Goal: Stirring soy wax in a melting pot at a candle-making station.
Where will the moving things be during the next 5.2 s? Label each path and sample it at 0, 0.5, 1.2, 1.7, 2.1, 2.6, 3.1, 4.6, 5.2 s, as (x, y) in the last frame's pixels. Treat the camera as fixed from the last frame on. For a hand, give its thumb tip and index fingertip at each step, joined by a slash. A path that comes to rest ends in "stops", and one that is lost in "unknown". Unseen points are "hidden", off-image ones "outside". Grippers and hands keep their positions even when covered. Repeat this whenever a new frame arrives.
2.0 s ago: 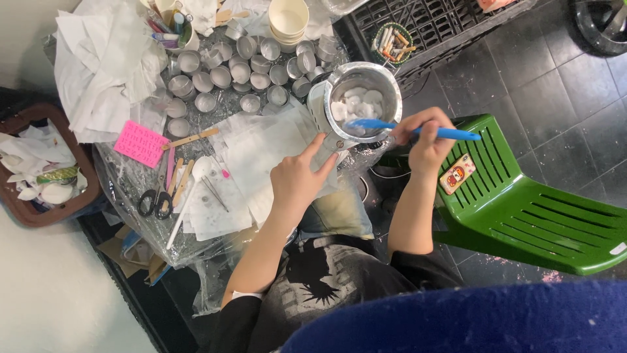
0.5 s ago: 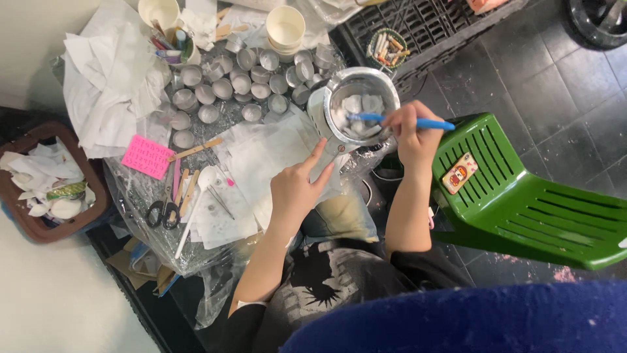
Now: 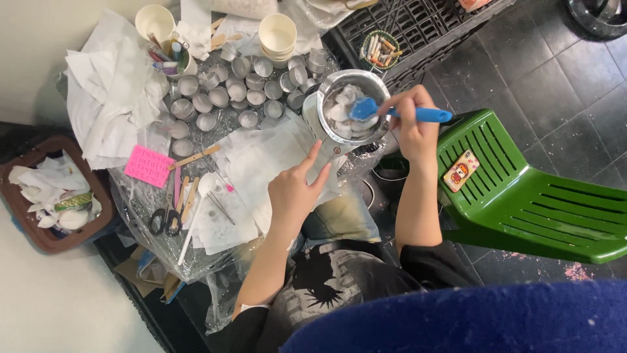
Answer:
blue silicone spatula: (400, 112) (386, 117) (387, 108) (399, 112) (402, 110) (384, 110) (399, 112) (390, 111) (396, 109)
right hand: (404, 97)/(396, 108) (394, 99)/(389, 113) (394, 92)/(390, 106) (404, 91)/(399, 107) (408, 89)/(402, 106) (390, 94)/(387, 106) (404, 90)/(398, 108) (395, 92)/(389, 109) (399, 88)/(394, 104)

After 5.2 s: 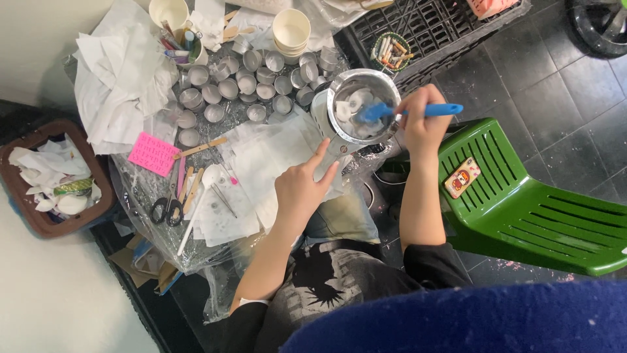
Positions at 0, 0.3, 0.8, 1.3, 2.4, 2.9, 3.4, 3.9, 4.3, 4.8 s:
blue silicone spatula: (409, 112) (408, 110) (402, 113) (394, 134) (416, 115) (390, 113) (406, 100) (408, 91) (411, 111) (394, 87)
left hand: (337, 165)/(328, 139) (336, 165)/(327, 139) (335, 164)/(327, 139) (335, 165)/(327, 139) (335, 165)/(328, 139) (335, 169)/(329, 141) (331, 157)/(322, 134) (329, 152)/(318, 133) (330, 152)/(319, 134) (334, 158)/(324, 136)
right hand: (413, 90)/(406, 106) (414, 88)/(407, 105) (398, 108)/(401, 109) (393, 116)/(394, 128) (421, 100)/(415, 109) (389, 104)/(379, 110) (391, 114)/(402, 102) (397, 71)/(403, 85) (408, 88)/(399, 117) (409, 60)/(391, 89)

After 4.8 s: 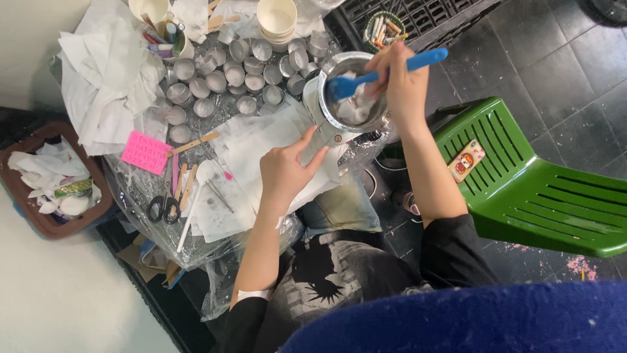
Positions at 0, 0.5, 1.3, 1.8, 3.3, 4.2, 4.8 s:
blue silicone spatula: (386, 73) (427, 106) (388, 122) (391, 125) (400, 120) (397, 117) (396, 117)
right hand: (401, 43)/(384, 74) (437, 87)/(427, 102) (398, 124)/(395, 123) (399, 126)/(398, 131) (410, 110)/(405, 122) stops

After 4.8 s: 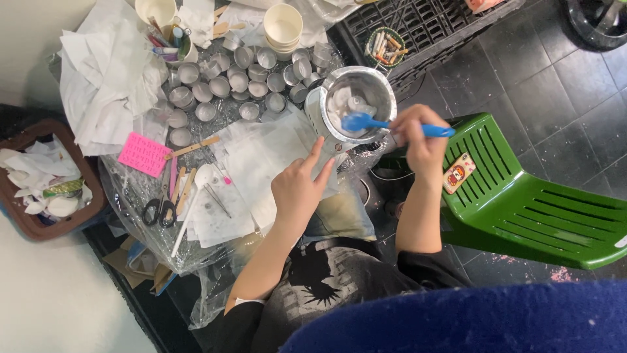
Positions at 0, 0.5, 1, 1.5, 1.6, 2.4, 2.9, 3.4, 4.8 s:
blue silicone spatula: (398, 126) (388, 120) (410, 124) (408, 121) (407, 122) (398, 123) (397, 123) (384, 124) (398, 117)
left hand: (331, 162)/(320, 138) (331, 163)/(321, 138) (352, 170)/(332, 137) (375, 152)/(382, 136) (370, 151)/(378, 133) (380, 174)/(374, 145) (375, 174)/(368, 141) (320, 149)/(306, 128) (333, 156)/(316, 140)
right hand: (412, 117)/(404, 127) (402, 118)/(396, 127) (438, 120)/(425, 126) (435, 124)/(422, 126) (435, 123)/(422, 126) (424, 124)/(411, 127) (420, 124)/(412, 124) (401, 123)/(399, 121) (411, 115)/(411, 114)

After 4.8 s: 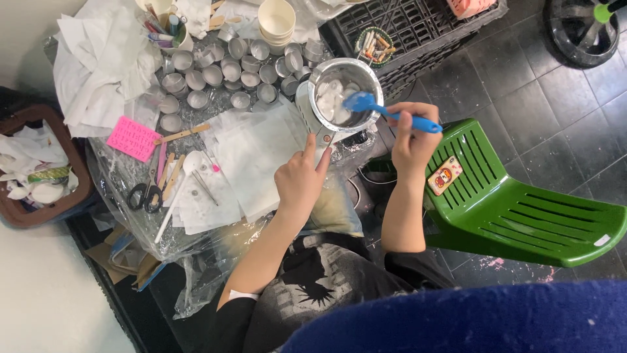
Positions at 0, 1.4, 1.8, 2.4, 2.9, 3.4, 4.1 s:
blue silicone spatula: (392, 113) (375, 117) (390, 109) (388, 76) (379, 82) (382, 86) (377, 84)
left hand: (328, 150)/(311, 134) (328, 150)/(312, 134) (329, 151)/(312, 134) (329, 151)/(312, 134) (329, 148)/(310, 132) (322, 142)/(308, 125) (321, 139)/(307, 124)
right hand: (405, 110)/(404, 110) (389, 117)/(393, 114) (394, 111)/(416, 98) (390, 69)/(404, 69) (379, 83)/(390, 76) (383, 89)/(382, 84) (372, 73)/(382, 64)

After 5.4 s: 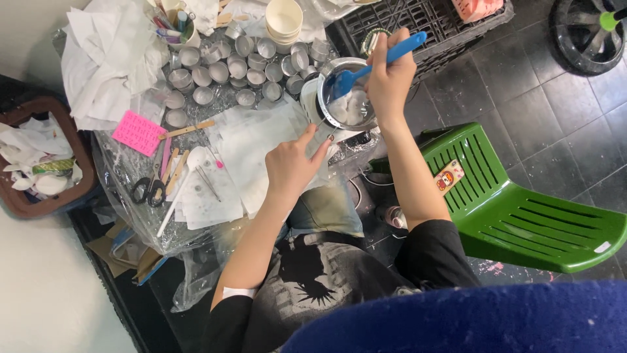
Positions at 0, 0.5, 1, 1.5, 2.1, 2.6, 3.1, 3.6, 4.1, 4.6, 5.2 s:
blue silicone spatula: (378, 65) (405, 96) (381, 105) (376, 109) (389, 110) (381, 116) (386, 109) (392, 112) (383, 114) (385, 106) (384, 105)
right hand: (381, 37)/(383, 52) (419, 92)/(420, 91) (408, 111)/(399, 109) (393, 114)/(386, 117) (406, 107)/(396, 114) (405, 110)/(396, 120) (405, 107)/(396, 115) (413, 105)/(401, 115) (408, 106)/(397, 116) (404, 104)/(394, 113) (402, 104)/(392, 112)

